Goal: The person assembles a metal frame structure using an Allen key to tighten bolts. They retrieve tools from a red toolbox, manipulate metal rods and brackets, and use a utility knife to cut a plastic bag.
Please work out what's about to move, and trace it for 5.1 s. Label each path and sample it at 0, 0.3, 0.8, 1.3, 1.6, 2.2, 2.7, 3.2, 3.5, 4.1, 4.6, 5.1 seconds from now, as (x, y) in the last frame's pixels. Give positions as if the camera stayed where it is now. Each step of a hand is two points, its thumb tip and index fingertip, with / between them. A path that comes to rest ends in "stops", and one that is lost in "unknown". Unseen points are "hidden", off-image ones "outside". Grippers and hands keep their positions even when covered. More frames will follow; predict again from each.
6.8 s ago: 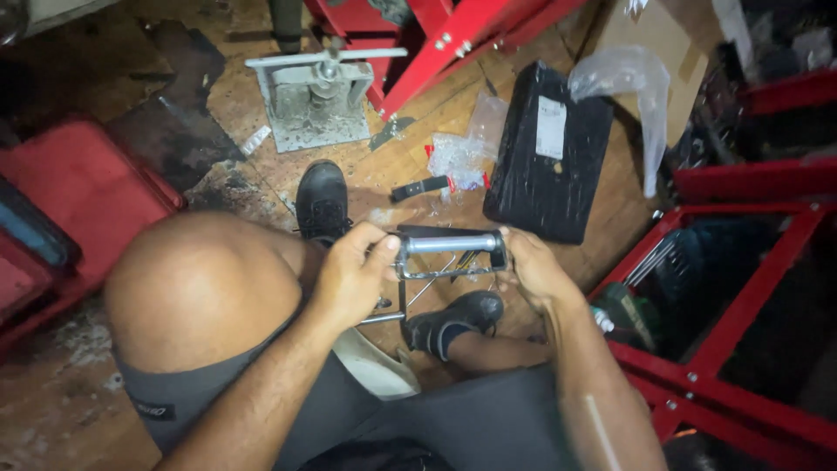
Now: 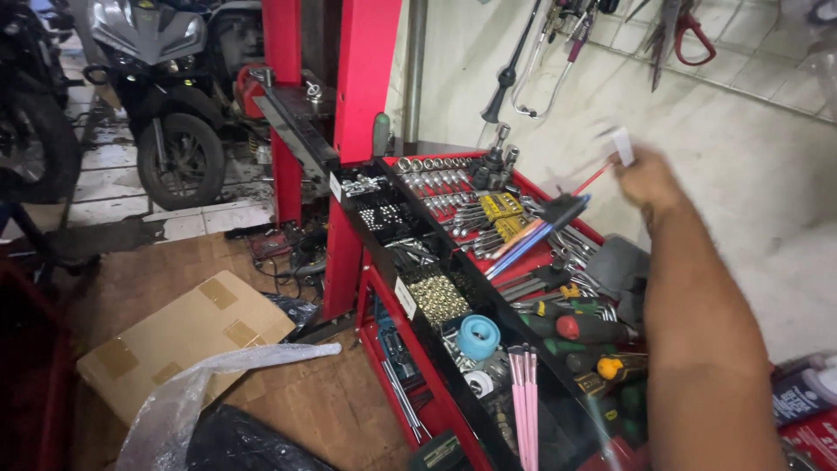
red Allen key: (592, 178) (654, 125) (548, 412) outside outside outside outside outside outside outside outside outside
silver Allen key: (620, 144) (597, 206) (519, 423) outside outside outside outside outside outside outside outside outside
Allen key set in blue holder: (549, 222) (572, 207) hidden hidden hidden hidden hidden hidden hidden hidden hidden hidden
right hand: (617, 165)/(612, 161) (750, 52)/(764, 43) unknown

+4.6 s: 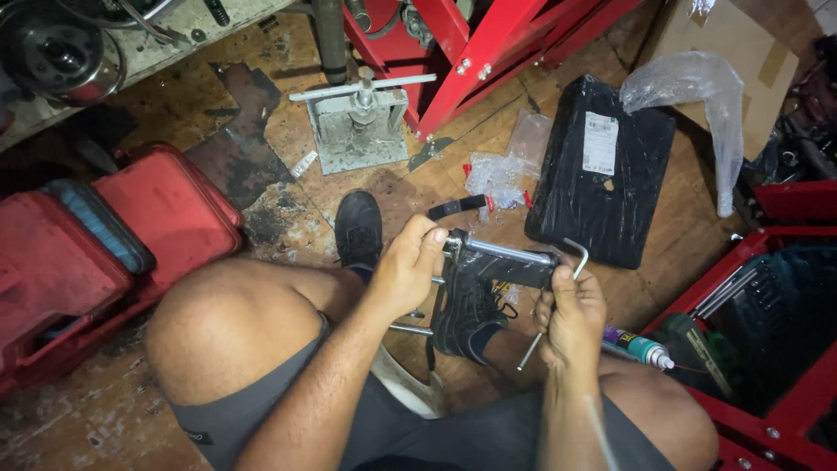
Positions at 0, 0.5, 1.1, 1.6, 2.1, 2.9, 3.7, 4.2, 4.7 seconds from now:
black metal frame with chrome roller: (497, 266) (495, 261) (503, 264) (487, 265) (475, 259) (502, 263) (486, 264) (492, 261) (499, 260)
red Allen key: (394, 326) (390, 325) (399, 335) (393, 323) (387, 312) (391, 322) (391, 326) (411, 247) (425, 259)
silver Allen key: (555, 307) (550, 303) (552, 303) (547, 282) (528, 267) (602, 207) (544, 301) (569, 339) (609, 294)
left hand: (440, 230)/(443, 246) (433, 225)/(434, 247) (441, 228)/(439, 245) (427, 234)/(426, 234) (414, 224)/(411, 231) (422, 231)/(417, 243) (422, 224)/(424, 237) (414, 257)/(416, 270) (427, 278)/(419, 263)
right hand: (567, 266)/(563, 271) (557, 260)/(556, 270) (556, 270)/(557, 274) (553, 295)/(543, 284) (533, 279)/(525, 264) (596, 209)/(614, 193) (542, 324)/(517, 322) (551, 414)/(546, 388) (668, 306)/(634, 317)

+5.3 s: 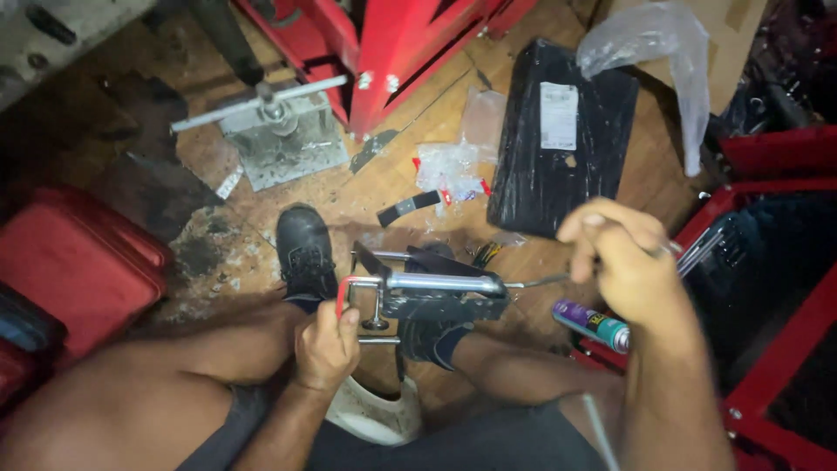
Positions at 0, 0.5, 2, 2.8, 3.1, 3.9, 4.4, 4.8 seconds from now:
black metal frame with chrome roller: (439, 296) (426, 295) (400, 286) (400, 288) (409, 290) (437, 275) (444, 288) (444, 283)
red Allen key: (343, 298) (328, 290) (306, 278) (309, 278) (314, 282) (344, 280) (352, 280) (353, 279)
silver Allen key: (556, 279) (551, 289) (508, 286) (484, 286) (482, 283) (505, 272) (510, 311) (504, 308)
left hand: (353, 313)/(344, 309) (338, 306)/(339, 309) (316, 291)/(325, 301) (321, 282)/(325, 294) (325, 282)/(331, 300) (354, 277)/(351, 285) (360, 277)/(353, 282) (358, 285)/(354, 282)
right hand: (596, 225)/(562, 239) (602, 264)/(567, 238) (500, 295)/(486, 279) (495, 286)/(472, 292) (496, 283)/(480, 295) (469, 289)/(471, 288) (518, 306)/(492, 345) (515, 304)/(486, 337)

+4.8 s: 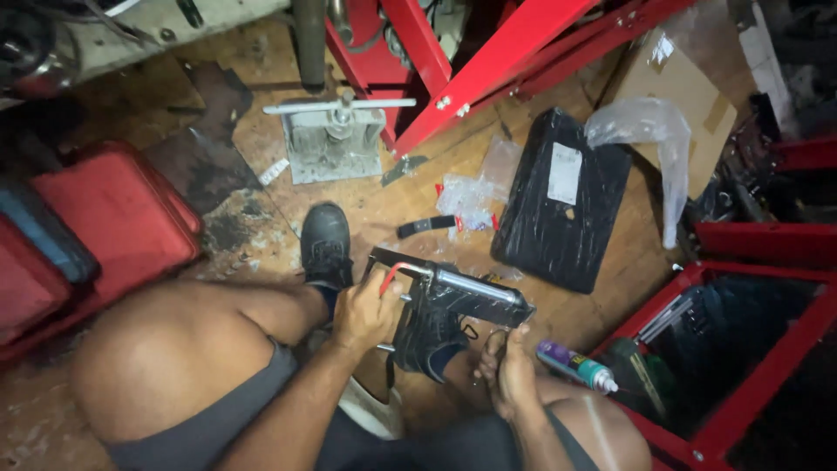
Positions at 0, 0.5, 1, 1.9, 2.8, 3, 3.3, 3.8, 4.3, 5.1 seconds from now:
black metal frame with chrome roller: (468, 296) (466, 296) (462, 295) (454, 290) (465, 293) (466, 290) (464, 297) (457, 288) (452, 291) (441, 290)
red Allen key: (390, 277) (391, 271) (389, 275) (378, 283) (386, 275) (377, 268) (385, 281) (383, 276) (366, 307) (363, 293)
silver Allen key: (517, 328) (515, 325) (515, 321) (505, 322) (512, 327) (515, 321) (515, 326) (508, 318) (498, 314) (494, 316)
left hand: (394, 283)/(389, 281) (393, 283)/(386, 296) (392, 281)/(381, 307) (383, 304)/(375, 304) (396, 285)/(387, 278) (387, 282)/(380, 276) (393, 293)/(386, 301) (394, 284)/(386, 283) (399, 285)/(401, 300) (381, 297)/(380, 307)
right hand: (528, 326)/(496, 353) (524, 325)/(486, 344) (519, 326)/(480, 340) (511, 329)/(478, 339) (520, 333)/(491, 361) (520, 331)/(490, 358) (516, 335)/(488, 362) (510, 329)/(482, 357) (502, 327)/(476, 357) (496, 329)/(469, 358)

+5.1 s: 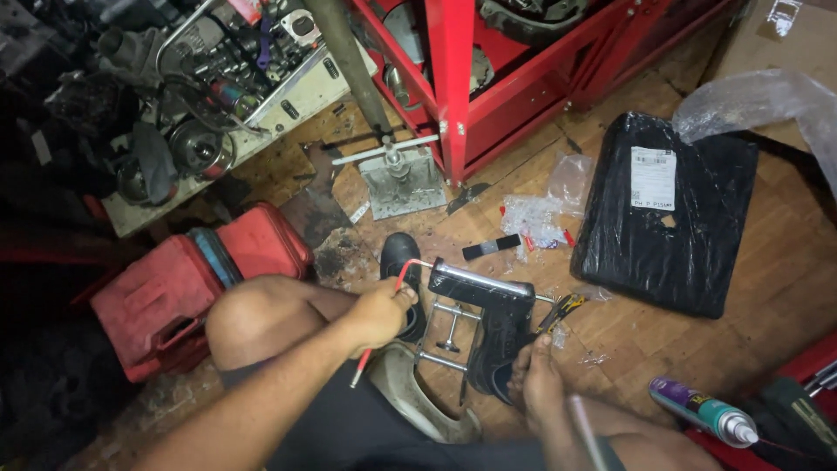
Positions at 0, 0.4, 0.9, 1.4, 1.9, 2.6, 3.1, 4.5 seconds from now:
red Allen key: (396, 288) (408, 284) (406, 282) (408, 291) (427, 300) (421, 290) (380, 280) (547, 193)
silver Allen key: (547, 322) (554, 324) (554, 320) (557, 328) (565, 342) (567, 329) (551, 321) (553, 356)
left hand: (410, 291)/(414, 302) (413, 299)/(413, 299) (413, 304)/(411, 306) (414, 310)/(407, 308) (429, 313)/(426, 306) (425, 308)/(424, 302) (393, 294)/(402, 294) (511, 204)/(509, 193)
right hand: (550, 336)/(522, 366) (557, 334)/(528, 366) (555, 337)/(530, 365) (558, 342)/(536, 378) (567, 345)/(544, 382) (566, 346)/(539, 379) (536, 339)/(522, 338) (543, 362)/(529, 367)

